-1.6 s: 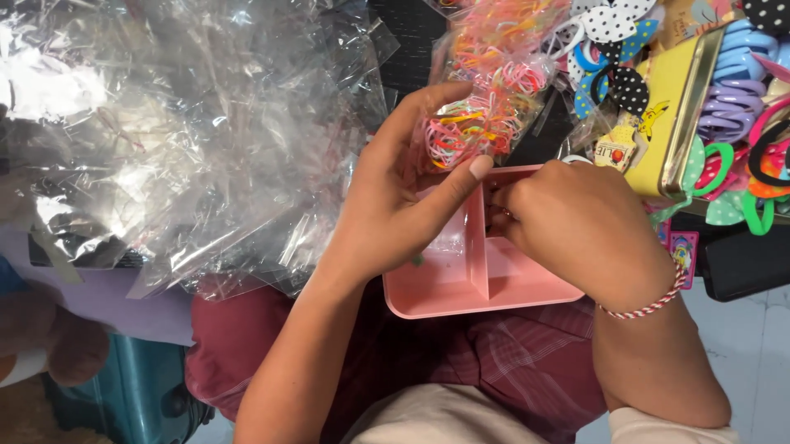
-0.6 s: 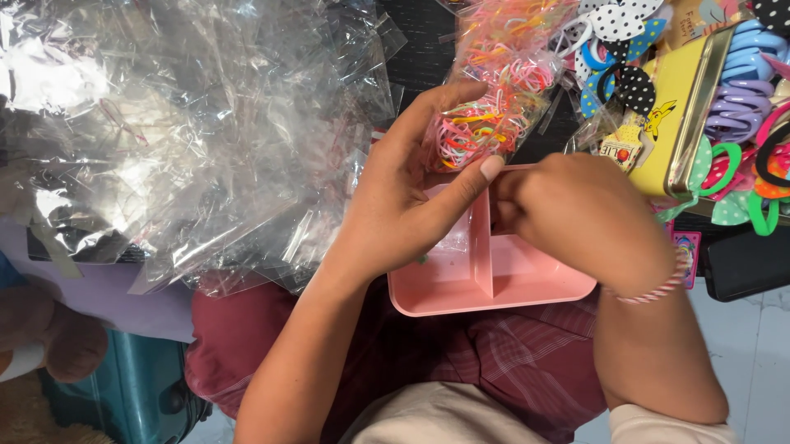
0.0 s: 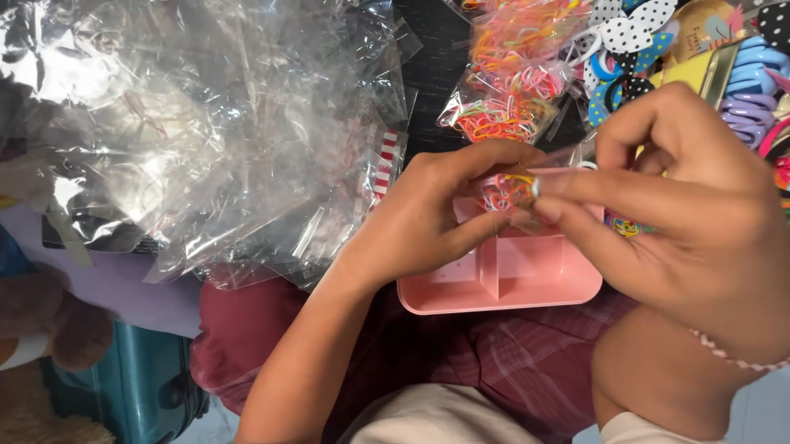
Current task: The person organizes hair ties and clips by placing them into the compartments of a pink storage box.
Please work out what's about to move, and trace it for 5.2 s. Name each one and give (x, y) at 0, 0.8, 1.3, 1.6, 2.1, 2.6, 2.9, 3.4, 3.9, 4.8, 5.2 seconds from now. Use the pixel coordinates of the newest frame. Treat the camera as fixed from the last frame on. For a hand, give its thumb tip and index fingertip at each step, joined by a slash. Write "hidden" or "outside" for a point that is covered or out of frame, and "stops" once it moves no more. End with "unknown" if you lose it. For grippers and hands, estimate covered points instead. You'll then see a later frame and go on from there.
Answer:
small clear bag of colorful rubber bands: (511, 191) (489, 143) (489, 145) (490, 144) (491, 144) (490, 143) (496, 150) (509, 176) (495, 149) (488, 144) (512, 183)
left hand: (523, 214)/(535, 158) (508, 160)/(507, 107) (508, 164)/(506, 111) (510, 164)/(509, 110) (510, 162)/(509, 108) (510, 164)/(511, 110) (518, 170)/(512, 118) (536, 201)/(534, 157) (514, 161)/(516, 100) (506, 166)/(502, 87) (527, 203)/(537, 136)
right hand: (546, 195)/(541, 168) (543, 212)/(522, 214) (526, 203)/(510, 197) (552, 203)/(523, 198) (514, 212)/(525, 216) (521, 212)/(527, 231) (549, 204)/(552, 190) (513, 158)/(539, 130) (556, 216)/(557, 214) (550, 210)/(553, 209) (600, 173)/(611, 167)

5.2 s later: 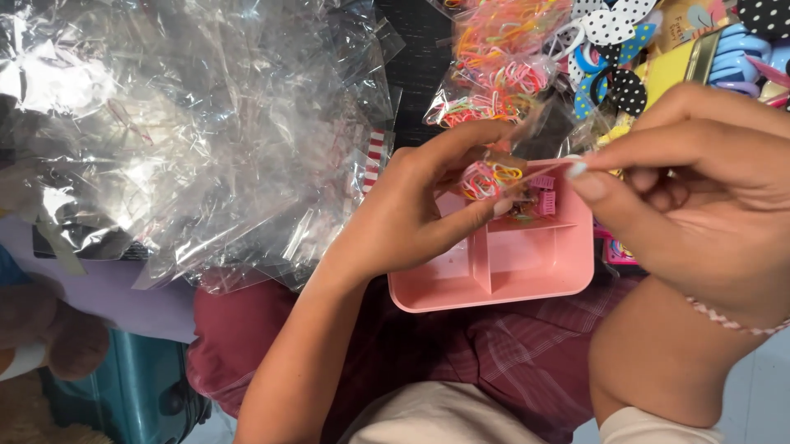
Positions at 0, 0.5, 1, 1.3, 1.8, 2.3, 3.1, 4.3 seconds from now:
small clear bag of colorful rubber bands: (492, 178) (478, 161) (485, 145) (478, 148) (452, 138) (466, 139) (469, 126) (467, 125)
left hand: (508, 196)/(515, 129) (494, 188)/(504, 111) (433, 125)/(484, 117) (491, 185)/(478, 118) (459, 141)/(451, 118) (483, 157)/(469, 108) (487, 140)/(478, 107) (481, 139)/(474, 106)
right hand: (577, 164)/(588, 158) (588, 167)/(624, 81) (530, 118)/(544, 116) (514, 122)/(535, 126) (551, 195)/(546, 189) (564, 210)/(583, 230) (549, 206)/(560, 215) (521, 241)/(520, 211)

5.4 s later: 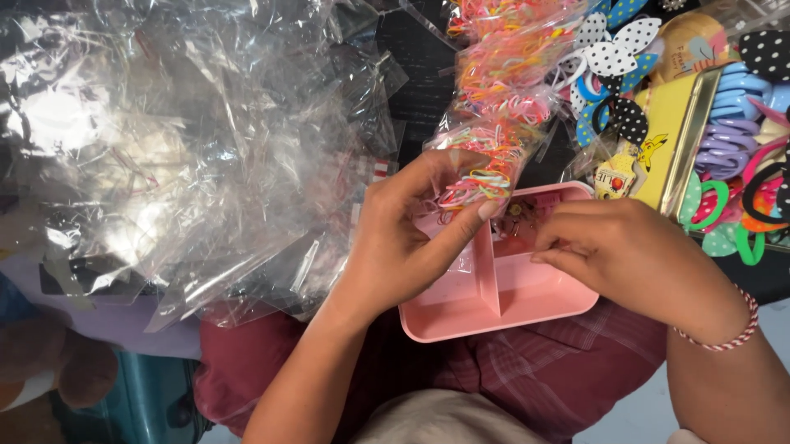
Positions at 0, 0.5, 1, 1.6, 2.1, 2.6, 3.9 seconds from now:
small clear bag of colorful rubber bands: (476, 189) (496, 225) (487, 214) (484, 219) (507, 206) (521, 192) (482, 160)
left hand: (493, 202)/(486, 168) (511, 247)/(514, 205) (504, 234)/(505, 191) (499, 238)/(500, 190) (526, 219)/(529, 169) (549, 218)/(560, 184) (506, 170)/(512, 121)
right hand: (533, 257)/(544, 257) (550, 244)/(564, 236) (578, 239)/(581, 234) (563, 219)/(561, 236) (562, 239)/(555, 237) (616, 150)/(629, 137) (553, 234)/(558, 241)

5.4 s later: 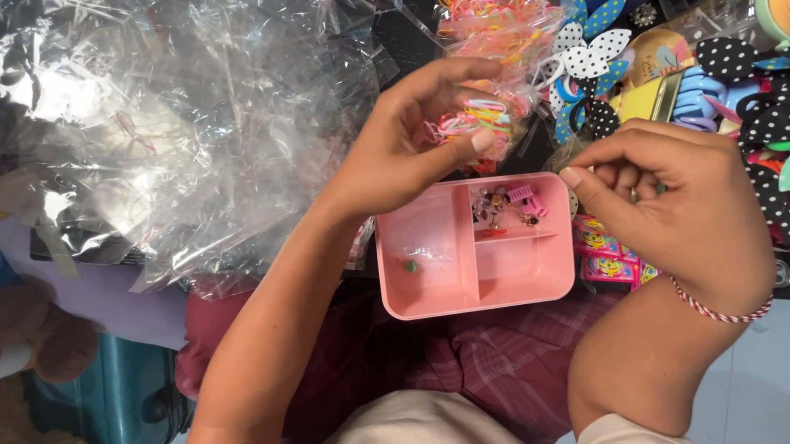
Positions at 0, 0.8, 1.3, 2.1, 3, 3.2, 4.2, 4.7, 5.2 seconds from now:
small clear bag of colorful rubber bands: (475, 122) (474, 82) (496, 151) (519, 185) (498, 202) (507, 206) (503, 200) (438, 113) (514, 168)
left hand: (491, 137)/(499, 73) (473, 111)/(477, 72) (500, 149)/(512, 119) (478, 129)/(497, 127) (467, 127)/(484, 111) (469, 129)/(493, 118) (482, 143)/(480, 90) (410, 92)/(405, 93) (507, 159)/(504, 116)
right hand: (571, 170)/(579, 175) (533, 184)/(545, 193) (492, 177)/(521, 121) (551, 125)/(550, 118) (549, 123)/(548, 117) (554, 132)/(552, 134) (530, 149)/(547, 139) (657, 113)/(644, 122) (489, 158)/(490, 182)

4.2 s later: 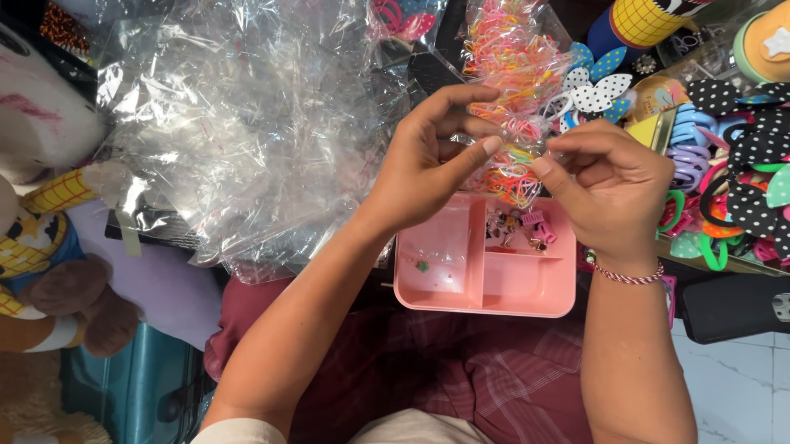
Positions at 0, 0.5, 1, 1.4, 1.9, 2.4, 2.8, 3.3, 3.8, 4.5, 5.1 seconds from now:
small clear bag of colorful rubber bands: (510, 169) (460, 93) (520, 138) (537, 120) (502, 164) stops
small clear plastic bag: (439, 238) (439, 238) (439, 238) (439, 238) (439, 238) (439, 238) (446, 238) (513, 177) (521, 210) (487, 214) (496, 184)
left hand: (496, 142)/(495, 100) (440, 98)/(436, 97) (517, 158)/(514, 117) (482, 159)/(424, 36) (418, 141)/(450, 126) (466, 188)/(471, 191) (455, 183)/(452, 197) (493, 152)/(481, 155) (513, 188)/(508, 142) (471, 116)/(514, 186) (488, 170)/(470, 173)
right hand: (538, 155)/(552, 147) (642, 124)/(635, 134) (502, 157)/(503, 179) (549, 132)/(558, 152) (524, 177)/(520, 136) (529, 189)/(544, 175) (540, 194)/(558, 183) (506, 226)/(529, 133) (527, 184)/(534, 173) (523, 204)/(545, 207) (521, 223)/(539, 230)

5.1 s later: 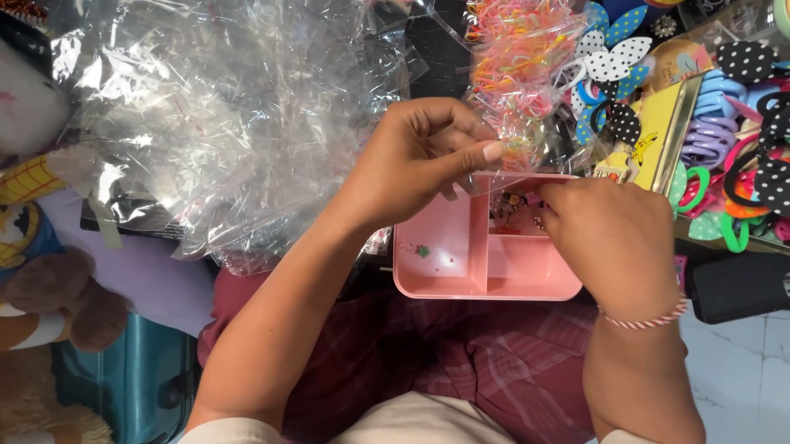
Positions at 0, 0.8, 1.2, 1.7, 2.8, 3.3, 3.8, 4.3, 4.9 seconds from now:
small clear plastic bag: (509, 166) (492, 145) (486, 138) (500, 143) (523, 172) (526, 194) (529, 189) (546, 187) (563, 203)
small pink claw clip: (533, 197) hidden hidden hidden (597, 168) (587, 174) (586, 173) (552, 181) (518, 213)
small pink claw clip: (552, 214) (552, 214) (552, 214) (553, 212) (659, 204) (649, 193) (652, 207) (622, 213) (628, 179)
left hand: (503, 151)/(481, 154) (496, 134)/(484, 138) (500, 136)/(488, 143) (504, 141)/(492, 148) (519, 154)/(497, 164) (526, 180)/(502, 181) (527, 177)/(497, 179) (536, 184)/(552, 164) (547, 180)/(571, 174)
right hand: (531, 206)/(549, 212) (555, 226)/(541, 216) (597, 198)/(576, 192) (554, 227)/(570, 217) (598, 170)/(618, 160) (588, 180)/(597, 172) (592, 179)/(607, 160) (567, 178)/(575, 170) (586, 185)/(621, 195)

